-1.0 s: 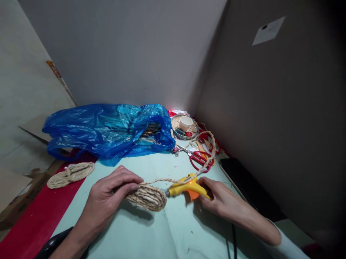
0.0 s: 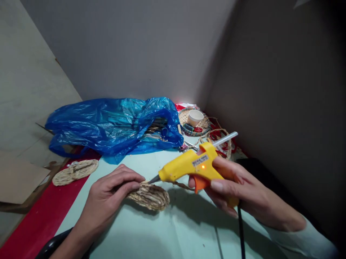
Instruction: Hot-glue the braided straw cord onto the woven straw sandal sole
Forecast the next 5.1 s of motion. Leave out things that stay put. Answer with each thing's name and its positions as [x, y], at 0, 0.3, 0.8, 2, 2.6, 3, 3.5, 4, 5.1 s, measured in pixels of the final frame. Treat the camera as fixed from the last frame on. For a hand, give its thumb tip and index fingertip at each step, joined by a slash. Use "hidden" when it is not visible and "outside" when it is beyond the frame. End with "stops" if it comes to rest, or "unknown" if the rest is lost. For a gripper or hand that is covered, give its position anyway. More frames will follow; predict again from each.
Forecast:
yellow hot glue gun: [197, 164] [202, 175] [208, 190] [207, 191] [208, 194] [209, 193] stops
woven straw sandal sole: [148, 196] [156, 205] [161, 211] [160, 213] [160, 213] [162, 213] [161, 213] stops
braided straw cord: [178, 184] [184, 191] [221, 140] [218, 141] [222, 141] stops
left hand: [137, 180]/[142, 185] [144, 186]/[152, 193] [148, 193]/[154, 196] [148, 193]/[154, 191] [148, 195]/[152, 189] [148, 195]/[152, 189] [146, 194]/[151, 189] [143, 195]/[148, 188] [142, 194]/[147, 188]
right hand: [207, 184]/[209, 188] [207, 190]/[199, 191] [222, 214]/[207, 211] [218, 241]/[186, 203] [215, 215]/[199, 207] [219, 213]/[199, 199] [219, 222]/[200, 196] [222, 218]/[203, 210] [217, 214]/[198, 198]

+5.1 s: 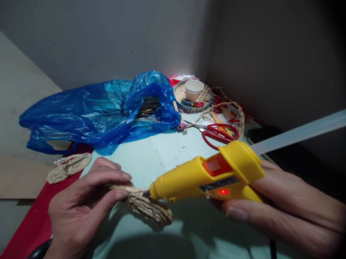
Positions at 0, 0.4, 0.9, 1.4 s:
yellow hot glue gun: [214, 177] [218, 179] [220, 178] [221, 178]
braided straw cord: [227, 104] [147, 187] [149, 185] [149, 184]
right hand: [223, 206]/[195, 185] [228, 209]/[204, 198] [216, 215]/[205, 197] [233, 221]/[219, 212]

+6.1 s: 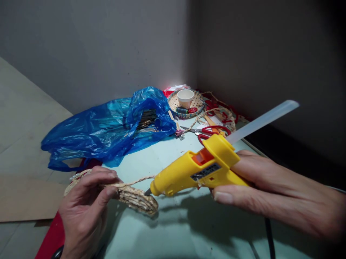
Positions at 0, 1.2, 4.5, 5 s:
woven straw sandal sole: [135, 199] [136, 199] [124, 193] [124, 191]
braided straw cord: [144, 178] [143, 180] [141, 172] [142, 170]
left hand: [115, 183]/[111, 181] [118, 182]/[112, 179] [109, 175]/[105, 171] [110, 172]/[105, 168]
right hand: [211, 191]/[218, 199] [208, 185]/[221, 201] unknown

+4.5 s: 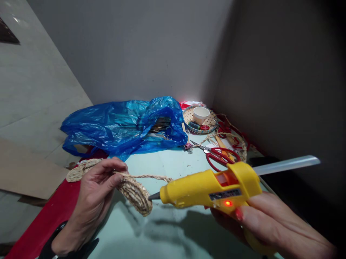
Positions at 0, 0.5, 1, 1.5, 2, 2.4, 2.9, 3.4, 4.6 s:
yellow hot glue gun: hidden hidden hidden [203, 202] [213, 211] [191, 213] stops
woven straw sandal sole: [134, 193] [134, 191] [130, 180] [133, 180] [144, 200] [146, 209] [153, 205] [154, 208] [153, 200]
braided straw cord: [152, 177] [153, 175] [152, 167] [166, 173] [174, 187] [171, 191] [169, 189] [169, 193] [236, 178]
left hand: [125, 172]/[120, 167] [125, 170]/[120, 164] [126, 166]/[121, 161] [126, 167]/[129, 166] [131, 178]/[137, 175] [134, 184]/[140, 182] [144, 185]/[153, 188] [141, 192]/[154, 191] [144, 185]/[152, 186]

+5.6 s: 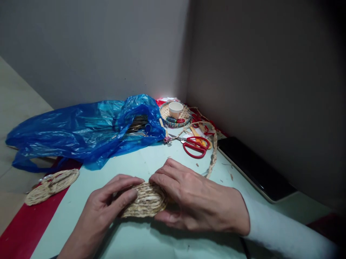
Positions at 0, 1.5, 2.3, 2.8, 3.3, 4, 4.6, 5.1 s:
woven straw sandal sole: [143, 201] [140, 217] [138, 221] [137, 223] [137, 220] [142, 215] [155, 214] [151, 208]
braided straw cord: [214, 157] [209, 155] [150, 187] [151, 191] [150, 187] [154, 171] [162, 167] [154, 167]
left hand: [136, 189]/[141, 188] [143, 196]/[146, 186] [143, 194]/[143, 188] [142, 196]/[143, 193] [145, 191]/[143, 187] [151, 183]/[148, 174] [161, 188]/[156, 185] [153, 186]/[150, 184]
right hand: [157, 217]/[153, 191] [154, 219]/[146, 190] [164, 184]/[153, 187] [173, 189]/[154, 193] [168, 187]/[153, 191] [162, 169]/[157, 170] [163, 160]/[157, 158] [156, 163]/[142, 157]

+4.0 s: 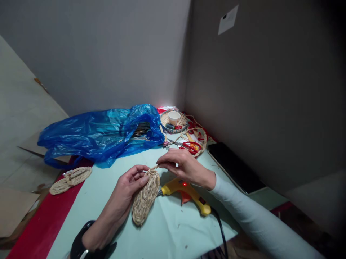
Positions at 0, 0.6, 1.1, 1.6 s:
woven straw sandal sole: [145, 197] [155, 194] [152, 191] [152, 191]
braided straw cord: [155, 167] [161, 163] [155, 163] [154, 171]
left hand: [153, 175]/[150, 169] [159, 177]/[156, 176] [154, 177]/[152, 176] [153, 177]/[153, 166]
right hand: [161, 166]/[157, 167] [161, 158]/[157, 156] [156, 161]/[147, 156] [162, 173]/[144, 156]

